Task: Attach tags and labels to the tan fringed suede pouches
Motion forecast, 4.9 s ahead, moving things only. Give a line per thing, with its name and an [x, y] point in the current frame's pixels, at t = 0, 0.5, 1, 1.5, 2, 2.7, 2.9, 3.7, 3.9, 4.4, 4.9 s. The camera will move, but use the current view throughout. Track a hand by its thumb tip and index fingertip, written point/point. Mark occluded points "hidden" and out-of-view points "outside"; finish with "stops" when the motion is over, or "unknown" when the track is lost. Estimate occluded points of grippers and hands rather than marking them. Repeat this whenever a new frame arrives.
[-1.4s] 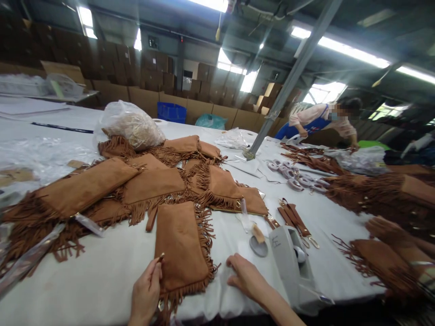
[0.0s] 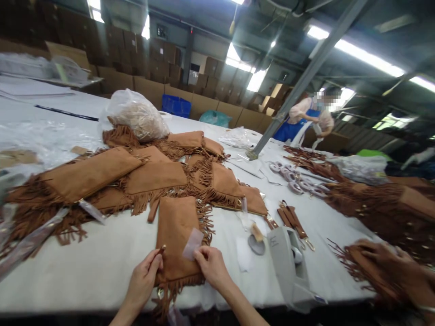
tan fringed suede pouch: [179, 239] [181, 241] [182, 240] [181, 240] [182, 239] [179, 236] [179, 235] [177, 232] stops
small white tissue paper piece: [193, 244] [192, 242] [192, 242] [192, 242] [192, 242] [190, 239] [187, 244] [182, 235] [178, 235] [173, 240] [164, 254]
small wooden brush: [257, 233] [256, 231] [255, 241] [254, 252] [257, 247] [260, 242] stops
round gray metal lid: [256, 244] [256, 244] [256, 258] [248, 244] stops
left hand: [162, 255]/[165, 255] [162, 258]/[164, 253] [162, 260]/[164, 253] [161, 259]/[163, 253] [162, 257]/[166, 252] [162, 255]/[167, 250] [162, 254]/[168, 250] [162, 254]/[168, 250] [163, 253]/[169, 249] [162, 252]/[168, 255] [159, 263]/[158, 245]
right hand: [194, 249]/[200, 262] [260, 236]/[260, 238] [260, 236]/[260, 242] [261, 253]/[258, 251] [245, 244]/[247, 242] [187, 243]/[189, 245] [184, 242]/[190, 252] [177, 237]/[178, 239] [173, 237]/[174, 240] [165, 245]/[166, 244] [156, 259]/[157, 261]

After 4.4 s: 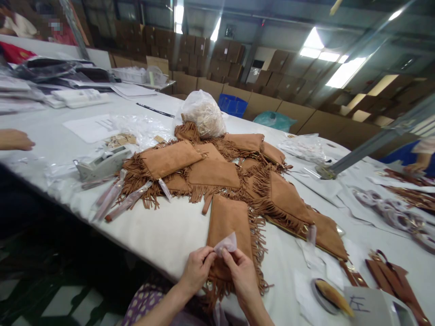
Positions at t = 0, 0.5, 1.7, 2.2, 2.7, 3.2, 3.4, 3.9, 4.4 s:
small white tissue paper piece: [226, 245] [216, 255] [193, 276] [202, 256] [196, 257] stops
left hand: [215, 252]/[218, 258] [211, 262]/[212, 244] [201, 259]/[198, 276] [202, 252]/[202, 250] [199, 252]/[194, 253] [197, 263]/[197, 265] [202, 262]/[201, 260] [197, 258]/[198, 249] [202, 262]/[200, 262]
right hand: [222, 249]/[219, 247] [211, 257]/[210, 259] [212, 270]/[204, 259] [204, 260]/[201, 263] [206, 253]/[206, 264] [208, 258]/[204, 259] [208, 256]/[204, 261] [205, 261]/[202, 259] [208, 258]/[203, 263]

